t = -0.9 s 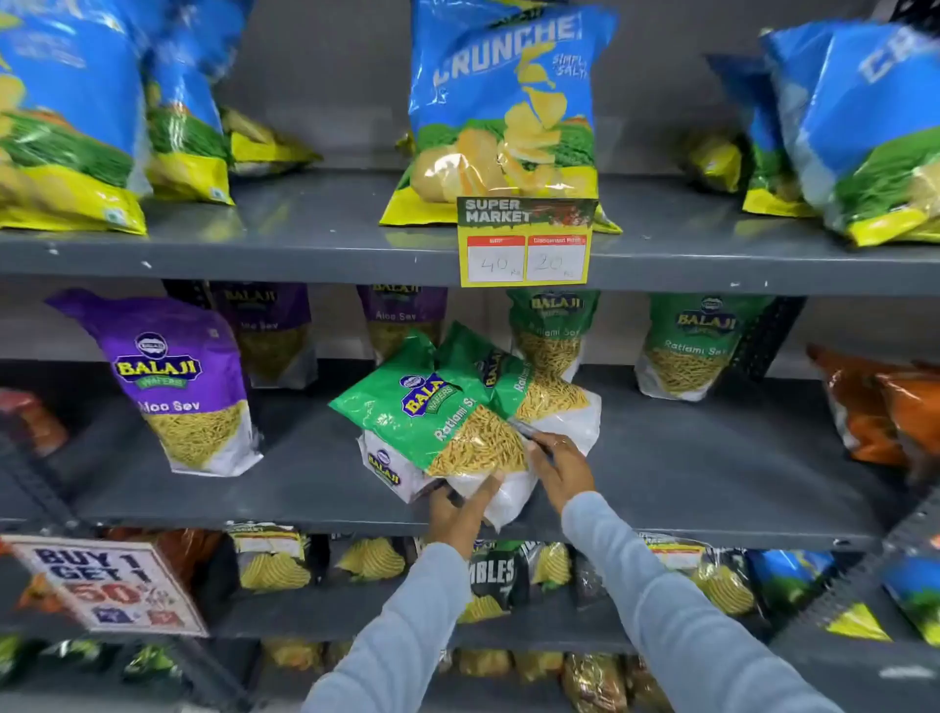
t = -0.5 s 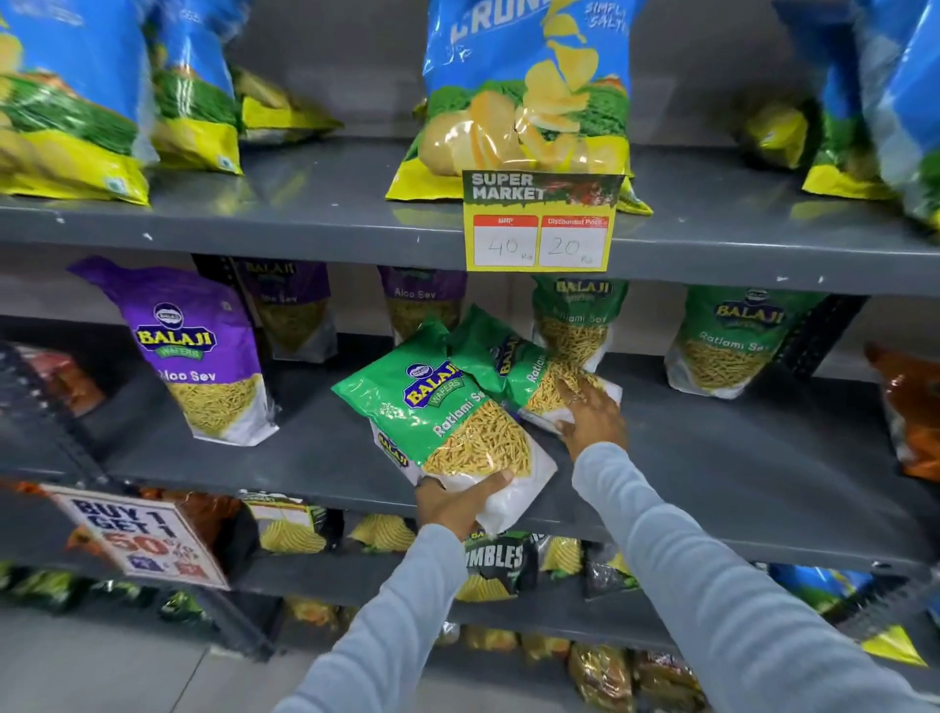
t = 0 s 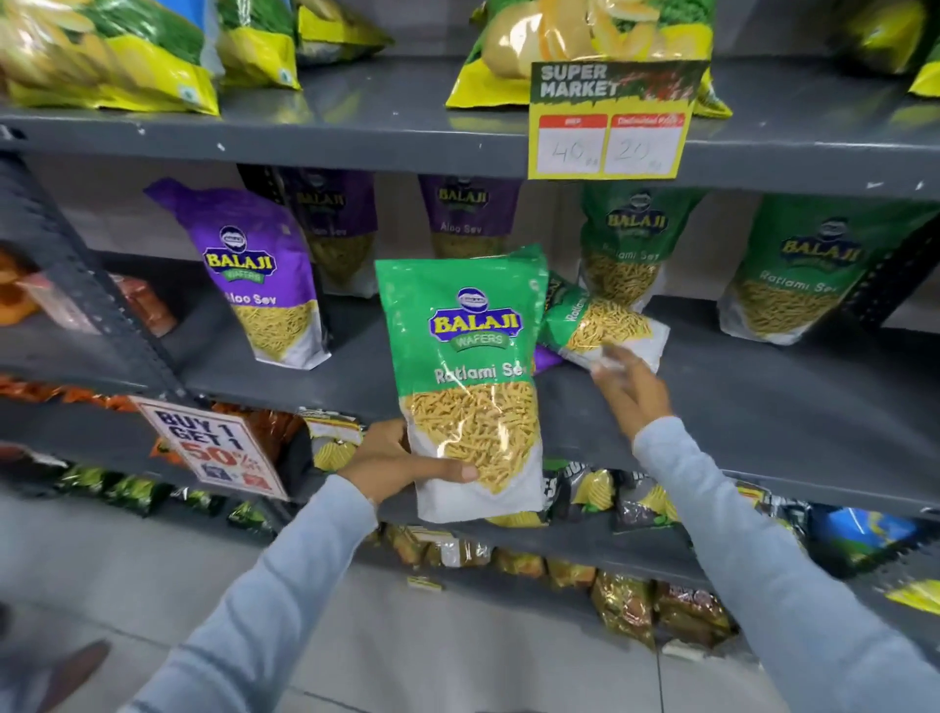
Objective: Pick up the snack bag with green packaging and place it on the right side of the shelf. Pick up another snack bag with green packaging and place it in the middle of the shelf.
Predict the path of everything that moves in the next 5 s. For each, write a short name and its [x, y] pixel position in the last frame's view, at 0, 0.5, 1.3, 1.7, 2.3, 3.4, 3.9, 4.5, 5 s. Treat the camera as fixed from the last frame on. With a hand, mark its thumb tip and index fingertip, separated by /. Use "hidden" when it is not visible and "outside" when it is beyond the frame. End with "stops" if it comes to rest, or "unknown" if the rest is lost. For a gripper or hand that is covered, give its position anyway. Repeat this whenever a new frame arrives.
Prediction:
green Balaji Ratlami Sev bag: [467, 385] [558, 404] [783, 348] [851, 355] [865, 350] [890, 357] stops
green Balaji Ratlami Sev bag: [592, 323] [646, 313] [646, 313] [646, 313] [646, 313] [599, 339] [591, 354] [653, 318] [671, 320]
left hand: [475, 476]/[459, 440] [533, 493]/[525, 446] [767, 440]/[733, 398] [835, 434]/[790, 391] [839, 435]/[784, 382] [599, 410]/[573, 398] [557, 450]/[551, 418] [621, 402]/[601, 357] [640, 398]/[613, 353]
right hand: [594, 367]/[602, 348] [567, 517]/[589, 463] [771, 462]/[808, 410] [825, 448]/[870, 420] [828, 466]/[885, 449] [677, 380]/[653, 385] [597, 456]/[611, 439] [649, 414]/[682, 374] [657, 409]/[694, 374]

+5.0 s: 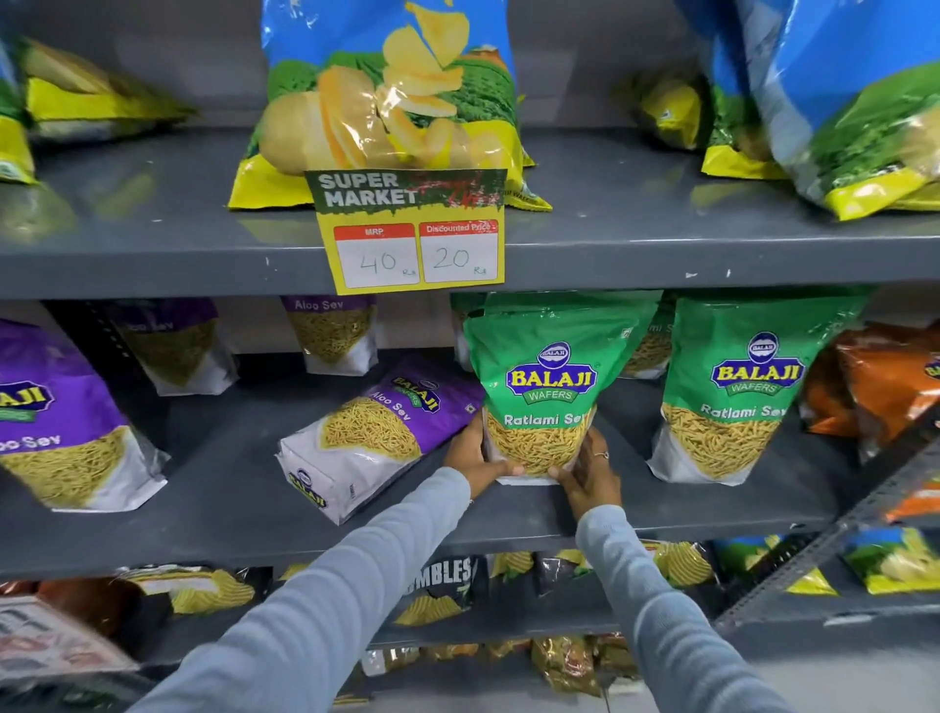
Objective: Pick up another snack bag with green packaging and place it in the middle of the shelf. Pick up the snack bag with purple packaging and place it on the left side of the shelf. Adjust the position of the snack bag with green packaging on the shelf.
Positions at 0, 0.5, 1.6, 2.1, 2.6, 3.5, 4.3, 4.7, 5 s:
green Balaji Ratlami Sev bag: [546, 388] [546, 388] [546, 388] [546, 388] [546, 388] [546, 388] [540, 391] [521, 392] [515, 390]
purple Balaji Aloo Sev bag: [376, 437] [382, 435] [357, 484] [322, 416] [294, 398] [289, 394] [276, 400] stops
left hand: [531, 474]/[500, 422] [390, 402]/[356, 378] [336, 617]/[325, 536] [314, 554]/[281, 475] [282, 500]/[264, 446] [271, 500]/[258, 459] [515, 479]/[479, 440] [491, 481]/[465, 450] [507, 491]/[463, 441]
right hand: [551, 477]/[579, 432] [499, 551]/[507, 541] [399, 601]/[425, 506] [369, 546]/[394, 455] [336, 495]/[356, 442] [326, 495]/[355, 441] [527, 479]/[565, 439] [506, 481]/[544, 434] [619, 471]/[738, 454]

